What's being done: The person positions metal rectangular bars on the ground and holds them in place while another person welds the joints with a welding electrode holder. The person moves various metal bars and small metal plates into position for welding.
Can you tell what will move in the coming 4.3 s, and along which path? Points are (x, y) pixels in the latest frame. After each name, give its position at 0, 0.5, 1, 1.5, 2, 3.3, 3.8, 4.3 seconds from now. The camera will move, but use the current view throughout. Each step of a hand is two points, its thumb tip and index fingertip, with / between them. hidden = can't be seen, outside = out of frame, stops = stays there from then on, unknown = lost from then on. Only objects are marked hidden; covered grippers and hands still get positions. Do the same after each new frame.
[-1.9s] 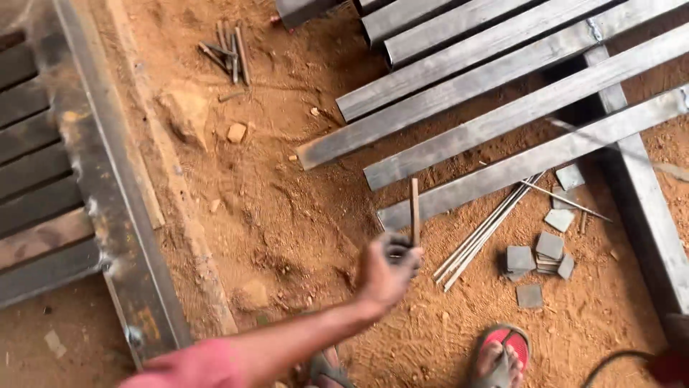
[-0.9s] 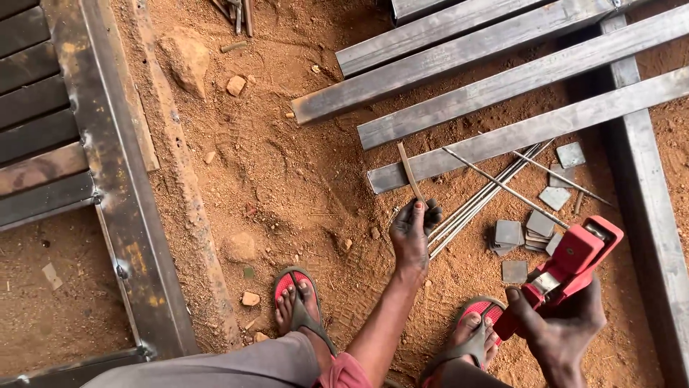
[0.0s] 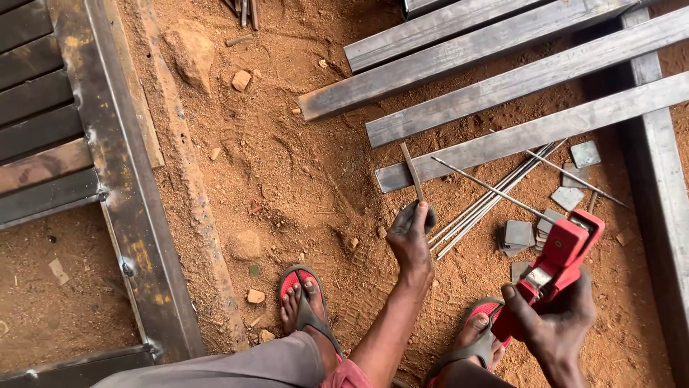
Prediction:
red welding electrode holder with electrode: (549, 272) (529, 270) (521, 269) (513, 270) (509, 272) (510, 274) (514, 273) (515, 266)
short rusty metal rod: (413, 176) (408, 176) (407, 178) (404, 180) (403, 181) (406, 185) (405, 183) (399, 182)
left hand: (423, 207)/(423, 204) (418, 208)/(418, 205) (417, 211)/(419, 208) (417, 212)/(419, 211) (412, 213)/(413, 214) (413, 216)/(415, 223) (413, 215)/(413, 219) (409, 216)/(407, 216)
right hand: (507, 291)/(550, 263) (498, 285)/(529, 264) (488, 284)/(522, 261) (483, 284)/(515, 259) (480, 287)/(511, 263) (486, 286)/(510, 263) (494, 285)/(512, 262) (492, 281)/(512, 257)

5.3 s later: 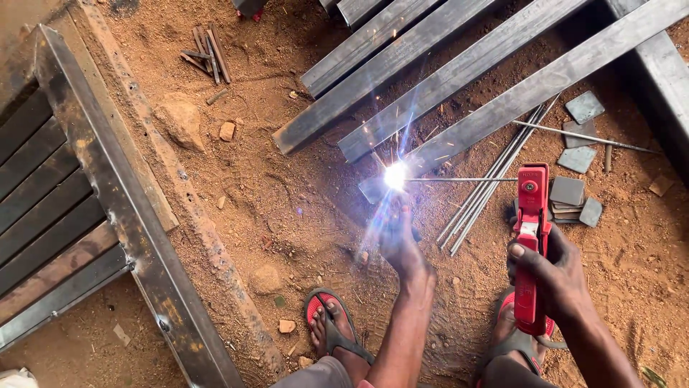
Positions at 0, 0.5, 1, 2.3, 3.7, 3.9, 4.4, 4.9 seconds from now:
red welding electrode holder with electrode: (531, 239) (532, 240) (542, 238) (463, 282) (475, 285) (480, 284) (480, 287) (487, 288)
left hand: (405, 210)/(404, 215) (335, 199)/(347, 211) (214, 68)/(168, 26) (175, 143)/(165, 145) (177, 149)/(168, 155) (192, 139)/(182, 145) stops
right hand: (513, 251)/(517, 231) (514, 254)/(521, 230) (523, 247)/(526, 227) (461, 306)/(447, 254) (469, 310)/(459, 256) (472, 311)/(465, 251) (470, 313)/(463, 254) (477, 311)/(469, 252)

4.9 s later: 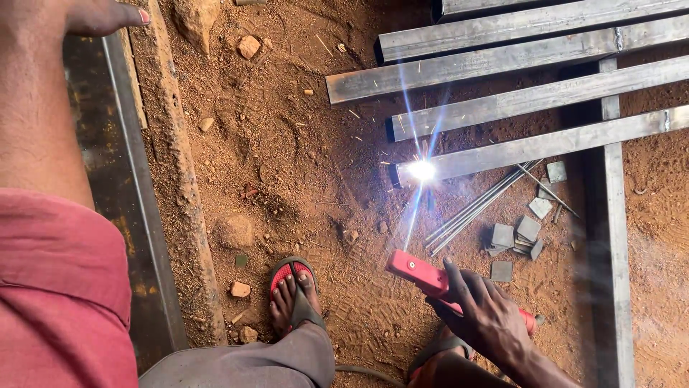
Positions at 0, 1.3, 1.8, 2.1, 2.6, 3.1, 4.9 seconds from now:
red welding electrode holder with electrode: (456, 291) (457, 288) (449, 284) (452, 269) (451, 268) (449, 272) (597, 290)
right hand: (437, 308)/(453, 260) (438, 304)/(455, 256) (437, 313)/(469, 261) (430, 301)/(466, 248) (428, 298)/(454, 249) (429, 302)/(457, 250) (539, 290)/(586, 291)

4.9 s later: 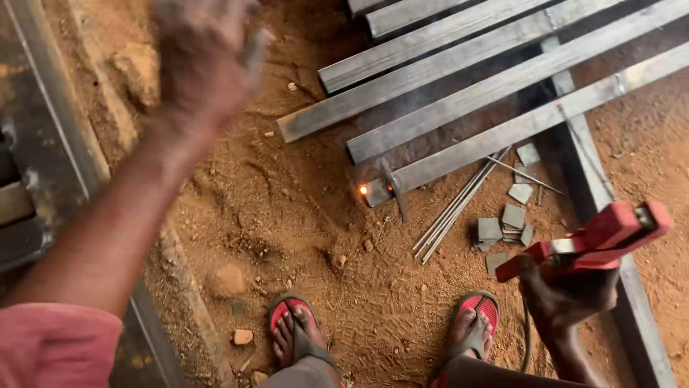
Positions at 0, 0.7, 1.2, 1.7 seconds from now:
red welding electrode holder with electrode: (581, 248) (597, 325) (672, 340) (605, 331)
square steel tube with a weld seam: (530, 124) (515, 151) (549, 156) (549, 156)
left hand: (261, 34)/outside (446, 179)/(445, 151) (453, 186)/(457, 162) (446, 231)/(450, 220)
right hand: (524, 255)/(572, 251) (628, 326)/(600, 317) (639, 334)/outside (626, 270)/(657, 264)

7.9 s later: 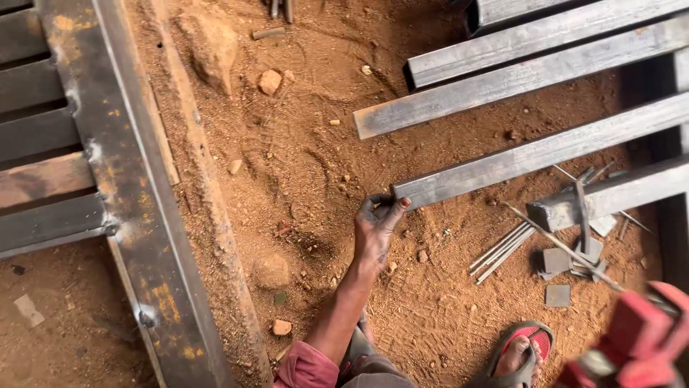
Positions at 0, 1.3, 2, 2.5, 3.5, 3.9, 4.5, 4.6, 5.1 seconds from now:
red welding electrode holder with electrode: hidden (461, 304) (443, 296) (437, 295) (506, 310) (501, 308) (497, 311) (495, 309) (517, 322)
left hand: (403, 206)/(395, 202) (400, 224)/(394, 205) (404, 236)/(396, 206) (394, 232)/(386, 204) (371, 211)/(386, 203) (376, 217)/(389, 208) (376, 219)/(389, 210) (374, 218)/(387, 212) (359, 213)/(375, 211)

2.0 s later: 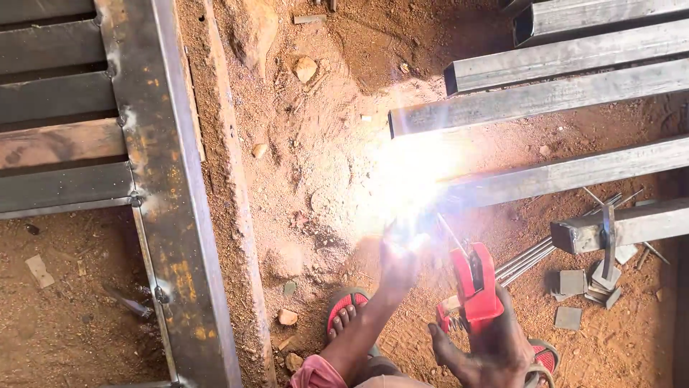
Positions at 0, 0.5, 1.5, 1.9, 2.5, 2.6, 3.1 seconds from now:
red welding electrode holder with electrode: (472, 296) (466, 294) (530, 314) (524, 313) (521, 315) (519, 313) (542, 327)
left hand: (429, 235)/(424, 206) (419, 231)/(413, 203) (399, 208)/(412, 202) (404, 215)/(415, 207) (404, 217)/(415, 209) (401, 215)/(413, 211) (387, 210)/(401, 209)
right hand: (435, 325)/(474, 274) (430, 328)/(473, 264) (506, 333)/(511, 295) (498, 333)/(500, 296) (494, 330)/(497, 297) (493, 329)/(496, 296) (506, 352)/(533, 303)

